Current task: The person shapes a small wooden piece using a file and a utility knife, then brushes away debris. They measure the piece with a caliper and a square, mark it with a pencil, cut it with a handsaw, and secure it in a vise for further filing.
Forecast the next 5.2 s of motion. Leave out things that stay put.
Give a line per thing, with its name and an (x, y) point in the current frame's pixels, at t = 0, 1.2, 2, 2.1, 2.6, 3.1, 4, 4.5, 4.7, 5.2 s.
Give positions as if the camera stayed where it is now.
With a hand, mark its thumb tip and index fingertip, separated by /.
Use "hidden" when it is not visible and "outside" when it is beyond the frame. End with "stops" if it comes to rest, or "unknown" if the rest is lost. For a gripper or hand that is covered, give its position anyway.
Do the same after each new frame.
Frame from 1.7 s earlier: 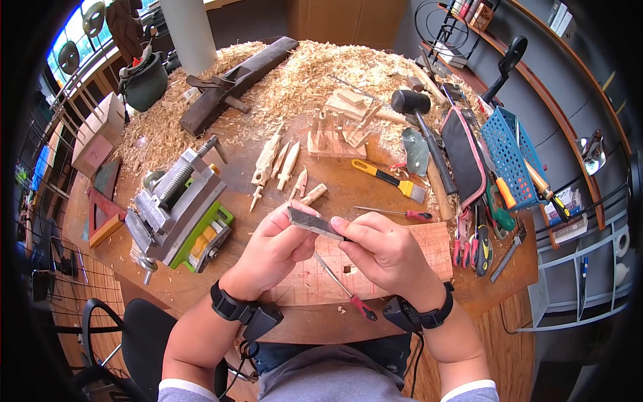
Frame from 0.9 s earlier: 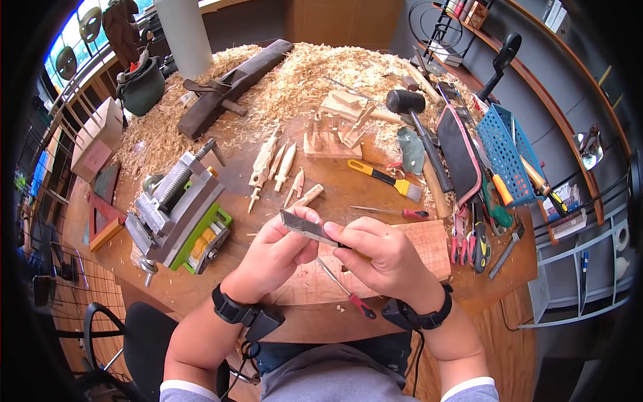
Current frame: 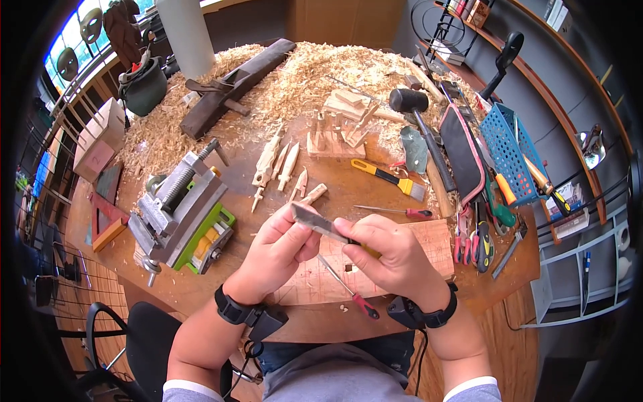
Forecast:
yellow utility knife: (358, 244) (385, 217) (354, 247) stops
right hand: (351, 247)/(340, 221) (368, 227)/(361, 202) (347, 253)/(336, 228) (350, 247)/(341, 222) (348, 255)/(337, 229) (346, 255)/(335, 229) (351, 251)/(342, 225) (346, 256)/(335, 229) (347, 252)/(336, 226) (350, 252)/(340, 226)

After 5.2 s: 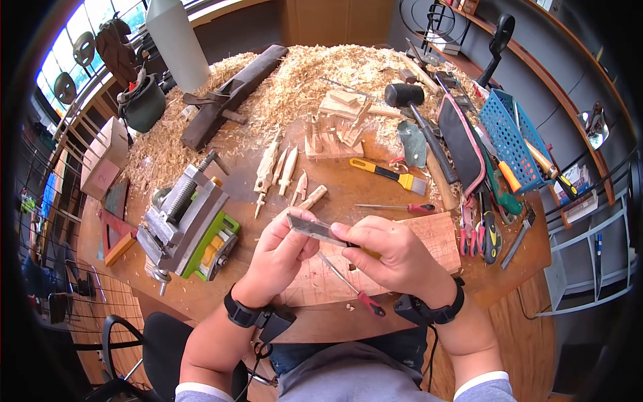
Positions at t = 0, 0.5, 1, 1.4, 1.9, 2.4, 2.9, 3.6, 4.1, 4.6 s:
small wooden peg: hidden hidden (312, 226) (309, 223) (305, 214) (311, 230) (316, 231) stops
yellow utility knife: (355, 246) (349, 246) (390, 218) (407, 229) (424, 242) stops
red-handled needle file: (354, 288) (354, 288) (354, 288) (354, 288) (354, 288) (363, 272) (348, 261) stops
left hand: (306, 225)/(313, 223) (307, 228)/(311, 226) (304, 227)/(311, 228) (304, 226)/(314, 225) (300, 222)/(304, 206) (303, 238)/(306, 228) (305, 240)/(309, 233) stops
right hand: (349, 252)/(337, 226) (344, 252)/(331, 227) (379, 225)/(378, 204) (400, 236)/(399, 220) (374, 288)/(375, 262) (364, 284)/(357, 261) (354, 271)/(345, 253) (349, 266)/(336, 250) (349, 263)/(338, 256) (348, 263)/(342, 262)

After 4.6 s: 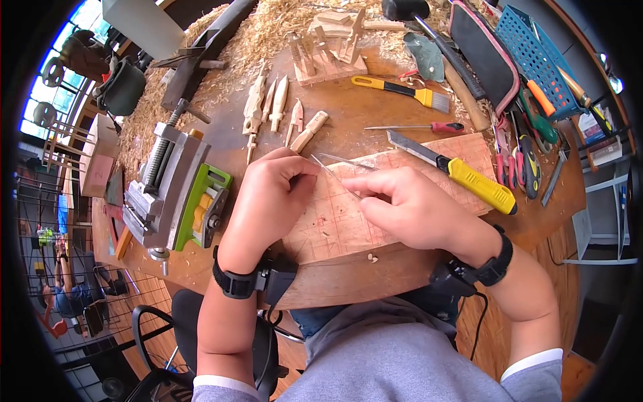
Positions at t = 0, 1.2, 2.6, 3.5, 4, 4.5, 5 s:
small wooden peg: (320, 169) (323, 167) hidden (303, 150) (305, 154) (307, 158) (310, 163)
yellow utility knife: (455, 169) (455, 169) (355, 169) (371, 139) (353, 177) (352, 176) (388, 129)
red-handled needle file: (359, 198) (360, 189) (360, 248) stops
left hand: (309, 179)/(314, 172) (309, 177)/(312, 171) (295, 158)/(299, 145) (293, 157)/(302, 152) (299, 163)/(306, 148) (301, 164)/(305, 151) (300, 164)/(310, 158)
right hand: (362, 203)/(355, 202) (364, 198)/(344, 187) (354, 187)/(325, 155) (366, 155)/(346, 120) (348, 186)/(323, 158) (348, 189)/(325, 159) (374, 143)/(357, 110)

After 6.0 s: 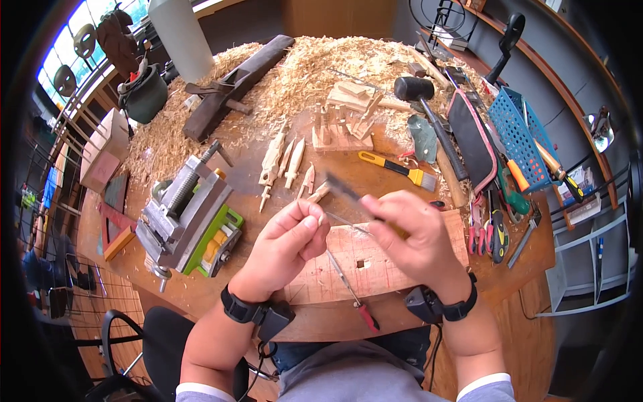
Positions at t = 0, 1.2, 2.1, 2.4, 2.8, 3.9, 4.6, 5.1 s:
yellow utility knife: (382, 217) (357, 242) (356, 243) (356, 243) (354, 241) (360, 244) (379, 228) (378, 226)
right hand: (373, 226)/(364, 202) (353, 247)/(341, 225) (353, 250)/(341, 226) (351, 249)/(339, 225) (350, 246)/(339, 224) (351, 248)/(340, 226) (371, 238)/(364, 213) (370, 234)/(364, 211)

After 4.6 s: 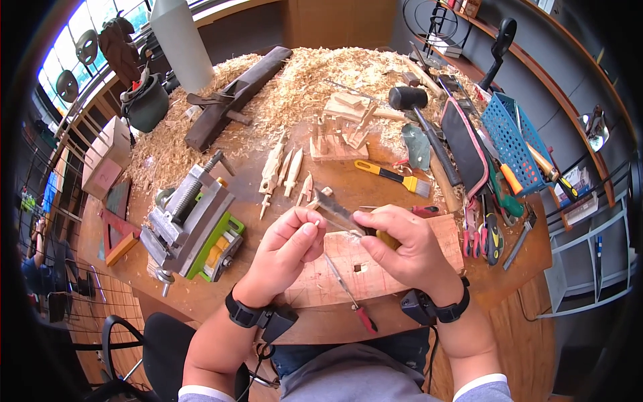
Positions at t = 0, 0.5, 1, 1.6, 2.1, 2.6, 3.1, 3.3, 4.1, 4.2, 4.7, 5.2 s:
small wooden peg: (318, 223) (322, 229) (315, 221) (314, 227) (319, 233) (320, 235) stops
yellow utility knife: (374, 232) (373, 230) (433, 241) (438, 244) stops
red-handled needle file: (351, 296) (351, 296) (351, 296) (353, 292) (353, 265) (352, 264) (353, 263) (355, 265) (351, 261) (349, 258) stops
left hand: (312, 226)/(318, 227) (314, 228)/(320, 228) (315, 224)/(316, 221) (310, 236)/(311, 228) (312, 244)/(313, 235) (312, 244)/(311, 239) (315, 244)/(315, 240) stops
right hand: (366, 241)/(359, 218) (365, 238)/(359, 216) (425, 246)/(422, 234) (358, 320)/(353, 296) (357, 279)/(348, 256) (356, 278)/(345, 257) (361, 279)/(348, 261) (363, 277)/(349, 260) (357, 267)/(345, 251) (356, 264)/(344, 249) (355, 259)/(339, 250) (354, 258)/(336, 249)

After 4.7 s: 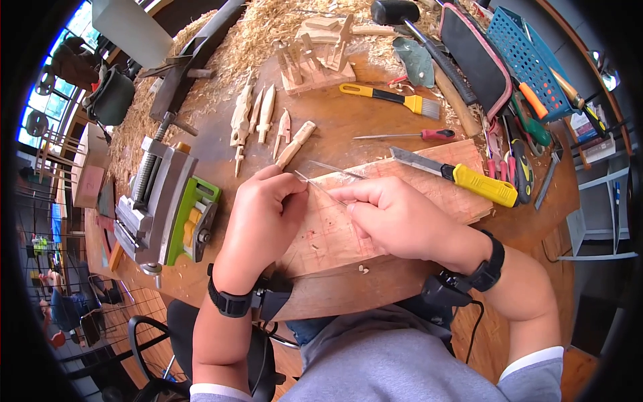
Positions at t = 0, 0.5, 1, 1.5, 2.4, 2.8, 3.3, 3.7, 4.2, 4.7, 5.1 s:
red-handled needle file: (347, 207) (346, 203) (365, 206) (359, 212) (355, 204) (371, 214) (360, 211) (362, 212) (364, 214) (365, 216) (376, 196)
right hand: (353, 209)/(332, 199) (351, 208)/(328, 197) (368, 208)/(347, 193) (363, 218)/(340, 202) (362, 207)/(340, 193) (374, 216)/(351, 202) (366, 215)/(345, 205) (366, 216)/(345, 205) (370, 217)/(348, 206) (370, 221)/(347, 204) (383, 206)/(374, 204)

